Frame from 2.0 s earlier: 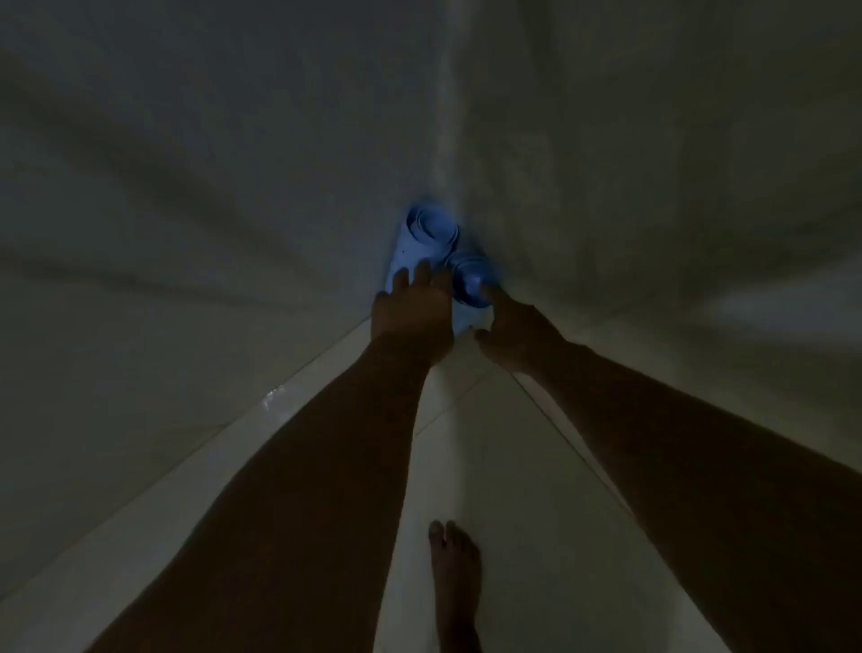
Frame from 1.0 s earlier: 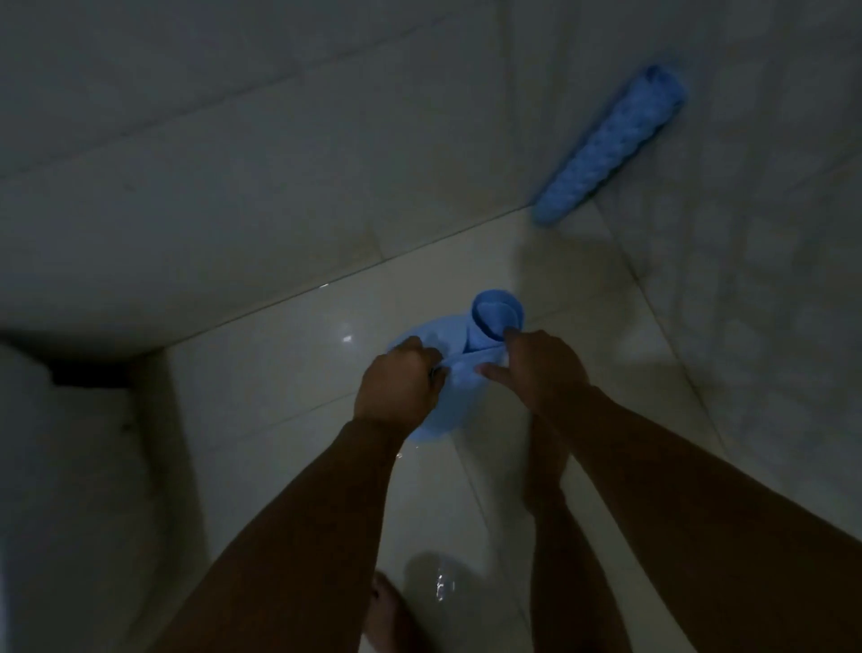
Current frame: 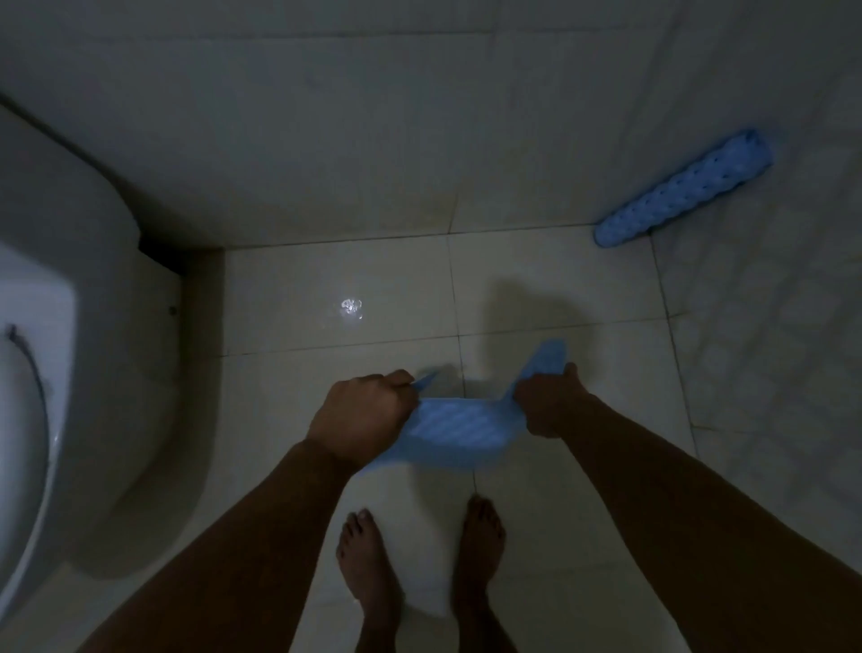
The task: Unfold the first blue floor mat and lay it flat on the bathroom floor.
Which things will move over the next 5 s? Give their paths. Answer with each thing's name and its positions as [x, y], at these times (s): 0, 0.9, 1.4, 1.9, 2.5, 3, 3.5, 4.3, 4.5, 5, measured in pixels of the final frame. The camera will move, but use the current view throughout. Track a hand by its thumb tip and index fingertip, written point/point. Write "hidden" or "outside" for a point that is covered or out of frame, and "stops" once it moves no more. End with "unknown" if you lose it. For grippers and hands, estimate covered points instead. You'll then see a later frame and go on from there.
blue rubber bath mat: [455, 427] [427, 443] [398, 376] stops
left hand: [391, 419]/[395, 414] [314, 425]/[257, 448] [379, 364]/[342, 344] [381, 432]/[357, 403] [372, 399]/[351, 372] [367, 365]/[347, 339] [364, 354]/[347, 327] [335, 338]/[307, 313] [332, 337]/[307, 313] [316, 325]/[302, 300]
right hand: [533, 416]/[526, 405] [527, 418]/[527, 407] [447, 345]/[454, 317] [427, 426]/[437, 402] [381, 391]/[404, 359] [377, 358]/[399, 328] [378, 351]/[402, 321] [364, 326]/[370, 315] [358, 323]/[362, 314] [344, 322]/[351, 305]

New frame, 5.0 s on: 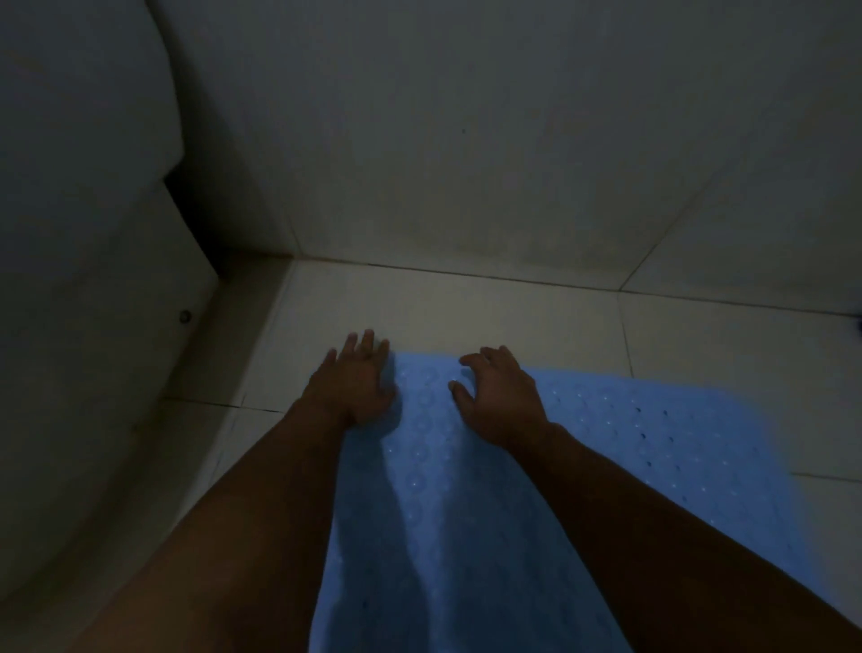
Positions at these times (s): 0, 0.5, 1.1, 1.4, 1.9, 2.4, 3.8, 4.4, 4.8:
left hand: [398, 380]/[382, 336] [370, 400]/[363, 359] [362, 402]/[350, 372] [416, 408]/[401, 367] [551, 433]/[512, 377] [540, 429]/[510, 387] [523, 406]/[497, 385] [599, 433]/[575, 392] [671, 429]/[652, 384]
right hand: [453, 381]/[464, 357] [394, 412]/[432, 370] [389, 409]/[426, 368] [477, 355]/[487, 345] [570, 381]/[573, 362] [583, 387]/[583, 370] [534, 407]/[552, 386] [662, 405]/[669, 377] [702, 407]/[702, 393]

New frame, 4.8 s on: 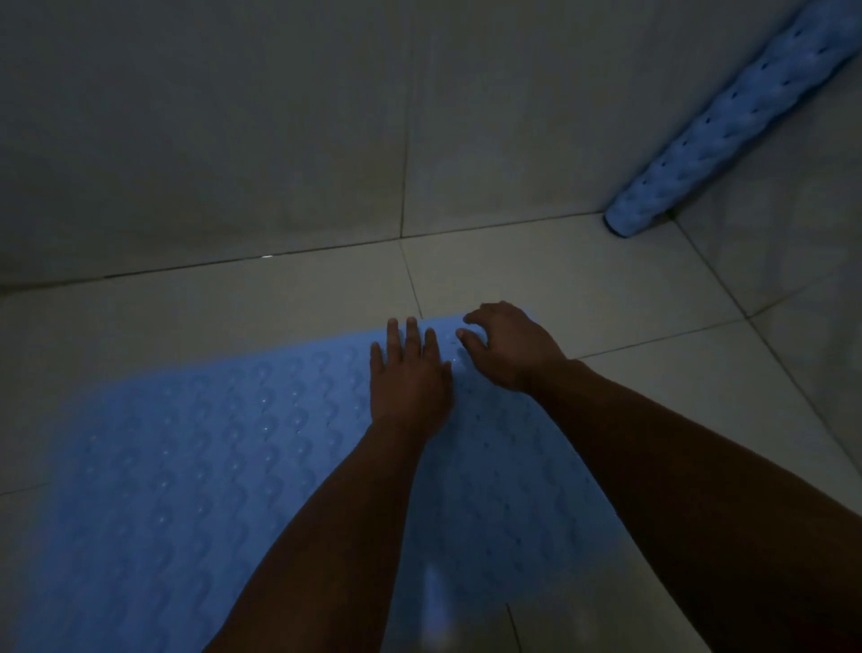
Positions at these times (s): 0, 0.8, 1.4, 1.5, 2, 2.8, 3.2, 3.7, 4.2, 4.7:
left hand: [445, 360]/[426, 324] [467, 368]/[428, 331] [432, 356]/[411, 327] [433, 353]/[411, 326] [430, 334]/[408, 314] [462, 355]/[441, 325] [462, 366]/[440, 335] [452, 356]/[430, 326] [519, 386]/[494, 348] [556, 414]/[509, 362]
right hand: [461, 333]/[469, 318] [478, 307]/[480, 306] [459, 363]/[471, 325] [453, 364]/[471, 325] [451, 373]/[475, 326] [493, 377]/[519, 336] [488, 395]/[521, 341] [490, 387]/[517, 339] [530, 320]/[535, 309] [546, 323]/[544, 321]

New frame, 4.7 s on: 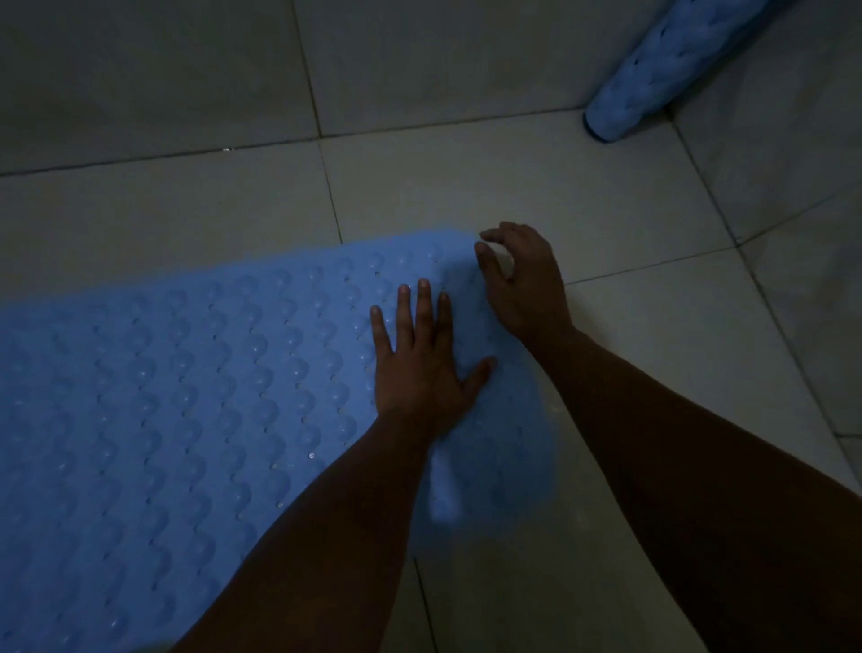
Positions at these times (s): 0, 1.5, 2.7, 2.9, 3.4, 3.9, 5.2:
left hand: [489, 356]/[441, 294] [314, 324]/[303, 289] [401, 368]/[370, 306] [323, 351]/[326, 316] [195, 371]/[190, 324] [178, 359]/[165, 311] [304, 383]/[272, 321]
right hand: [484, 246]/[486, 243] [351, 356]/[387, 299] [361, 240]/[374, 252] [318, 251]/[330, 256] [246, 387]/[287, 316] [248, 380]/[291, 316] [235, 250]/[248, 247]

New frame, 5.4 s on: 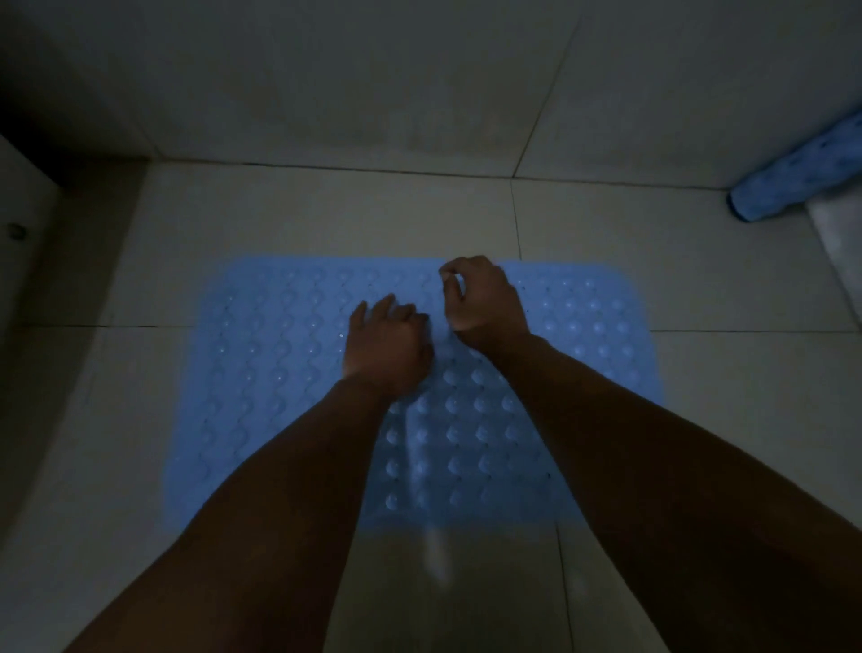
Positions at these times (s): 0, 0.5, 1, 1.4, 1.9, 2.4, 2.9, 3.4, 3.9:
left hand: [426, 340]/[422, 319] [356, 346]/[352, 312] [336, 340]/[331, 316] [395, 352]/[383, 312] [420, 369]/[388, 315] [377, 320]/[361, 305] [260, 336]/[254, 315] [258, 344]/[248, 320] [345, 367]/[318, 323]
right hand: [448, 277]/[443, 275] [374, 361]/[409, 316] [363, 358]/[406, 313] [398, 295]/[403, 293] [405, 276]/[402, 279] [380, 267]/[384, 275] [302, 380]/[330, 338] [277, 401]/[327, 335] [347, 321]/[355, 310]

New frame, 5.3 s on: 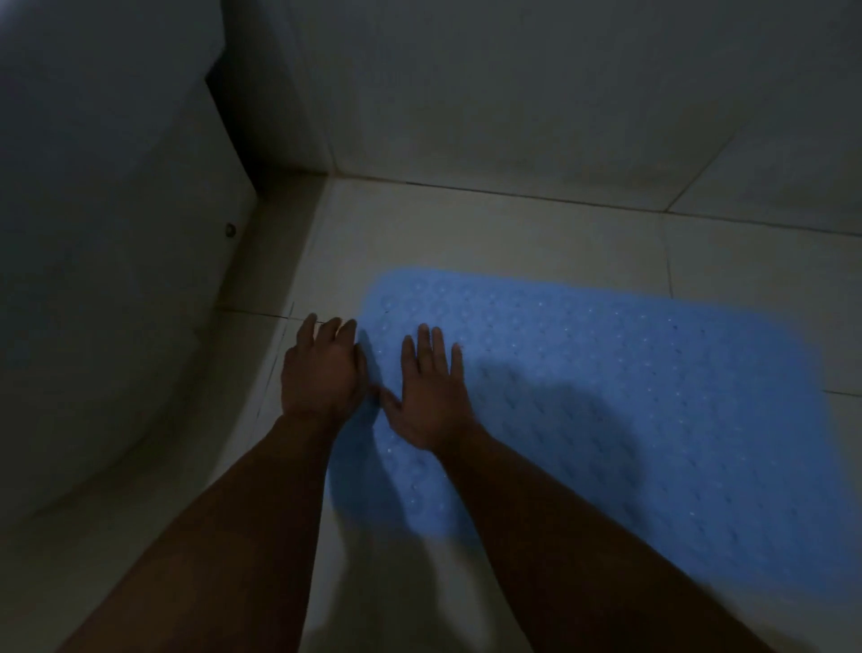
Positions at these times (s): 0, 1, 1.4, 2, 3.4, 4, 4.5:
left hand: [357, 349]/[348, 324] [429, 375]/[399, 332] [441, 391]/[403, 338] [445, 383]/[407, 337] [420, 386]/[411, 359] [548, 435]/[519, 380] [570, 451]/[528, 377]
right hand: [383, 385]/[413, 339] [419, 320]/[427, 316] [441, 307]/[438, 316] [445, 318]/[444, 323] [463, 365]/[470, 336] [558, 374]/[552, 359] [572, 356]/[565, 343]

